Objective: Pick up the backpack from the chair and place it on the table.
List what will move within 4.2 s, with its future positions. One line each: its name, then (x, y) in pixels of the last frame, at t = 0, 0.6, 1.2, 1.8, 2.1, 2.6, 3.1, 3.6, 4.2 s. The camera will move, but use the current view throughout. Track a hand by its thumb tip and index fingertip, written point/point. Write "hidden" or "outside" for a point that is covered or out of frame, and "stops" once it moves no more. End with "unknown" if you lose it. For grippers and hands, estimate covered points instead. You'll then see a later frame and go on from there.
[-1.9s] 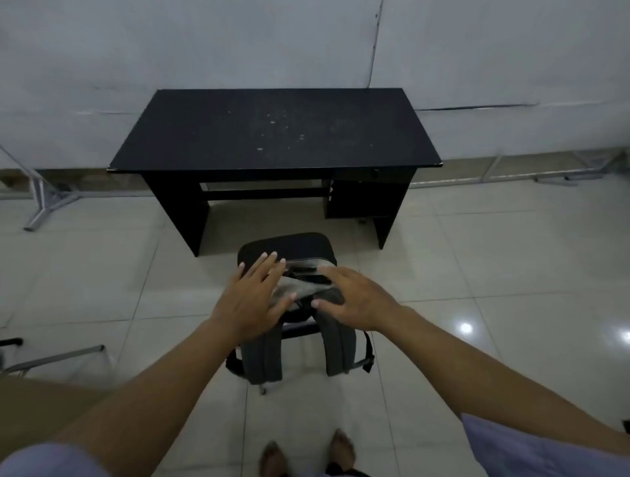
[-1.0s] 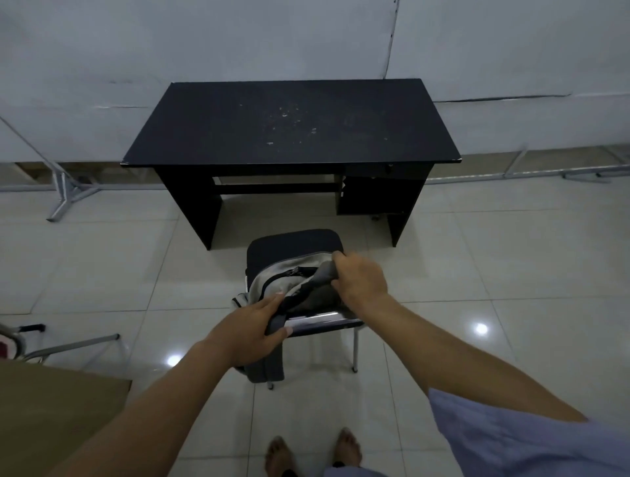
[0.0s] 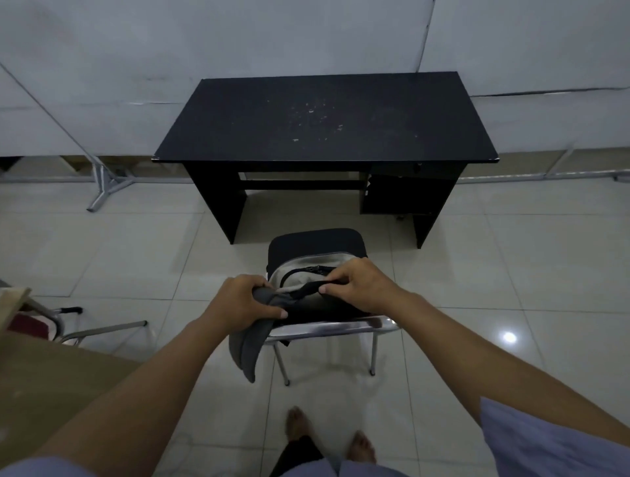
gray and white backpack: (309, 286) (310, 281) (325, 294) (320, 312) (319, 313) (320, 302) (343, 241) (448, 183) (480, 125)
left hand: (286, 317)/(271, 301) (308, 265)/(284, 273) (304, 260)/(297, 274) (295, 296)/(266, 292) (290, 298)/(278, 293) (287, 277)/(286, 271) (310, 190)/(309, 178) (405, 112)/(399, 117) (439, 58)/(432, 66)
right hand: (321, 286)/(319, 288) (329, 268)/(330, 274) (348, 251)/(363, 270) (337, 285)/(370, 285) (343, 295)/(365, 290) (362, 282)/(362, 277) (398, 209)/(408, 192) (533, 117)/(525, 108) (548, 60)/(538, 53)

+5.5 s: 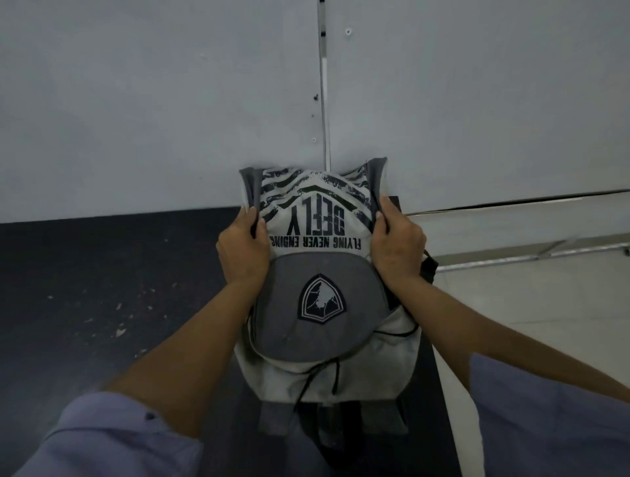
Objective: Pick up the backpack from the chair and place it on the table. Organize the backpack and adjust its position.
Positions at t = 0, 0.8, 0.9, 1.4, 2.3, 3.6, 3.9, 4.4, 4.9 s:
gray and white backpack: (323, 290) (321, 292) (319, 290) (307, 284) (300, 293) (322, 289) (332, 286) (343, 288) (348, 289)
left hand: (258, 221)/(256, 217) (311, 237)/(293, 208) (328, 236)/(315, 208) (392, 219)/(372, 193) (368, 191)/(358, 164) (243, 212)/(233, 206) (198, 238)/(203, 244) (238, 246)/(230, 264) (244, 222)/(233, 229)
right hand: (382, 217)/(383, 196) (363, 239)/(370, 215) (370, 240)/(375, 221) (433, 264)/(436, 265) (413, 224)/(416, 215) (294, 198)/(302, 189) (228, 232)/(249, 212) (252, 244)/(258, 228) (264, 231)/(266, 212)

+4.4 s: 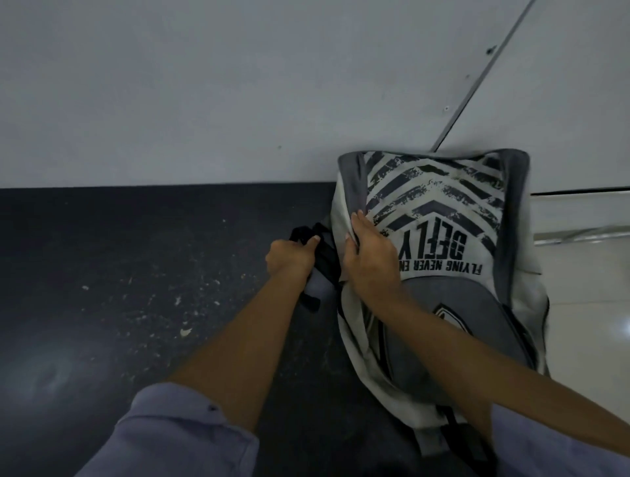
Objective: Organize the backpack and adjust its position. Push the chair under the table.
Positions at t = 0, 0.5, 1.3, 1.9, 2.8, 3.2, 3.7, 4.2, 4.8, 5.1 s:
gray and white backpack: (438, 285) (444, 290) (427, 279) (398, 260) (410, 272) (435, 289) stops
left hand: (317, 234)/(307, 255) (318, 204)/(300, 210) (346, 193)/(343, 196) (416, 310)/(383, 282) (456, 324)/(446, 311) (522, 462)/(498, 406) outside outside unknown
right hand: (354, 237)/(356, 216) (382, 224)/(382, 199) (392, 239)/(393, 215) (463, 314)/(476, 281) (560, 315)/(547, 297) (611, 448)/(623, 396) outside outside outside unknown

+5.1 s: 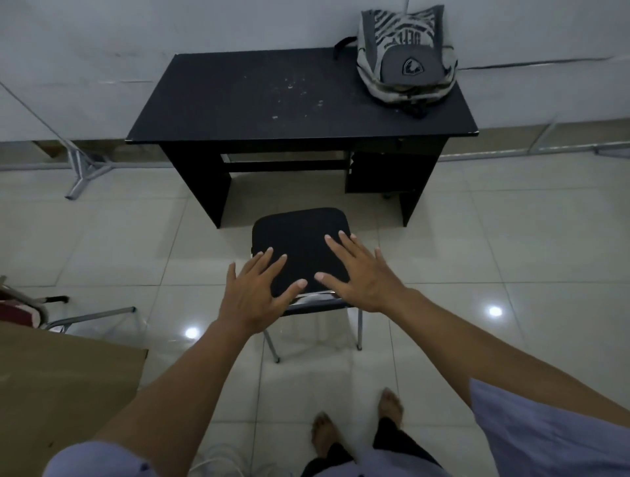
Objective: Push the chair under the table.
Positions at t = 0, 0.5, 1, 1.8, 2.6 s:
black chair with chrome frame: (305, 266) (305, 266) (302, 253) (295, 214) (308, 205)
left hand: (300, 280)/(283, 252) (276, 305)/(272, 278) (265, 284)/(261, 279) (261, 208)/(256, 203) (254, 139)/(256, 138)
right hand: (318, 274)/(329, 233) (324, 311)/(325, 269) (335, 274)/(329, 269) (315, 202)/(312, 198) (305, 138)/(303, 134)

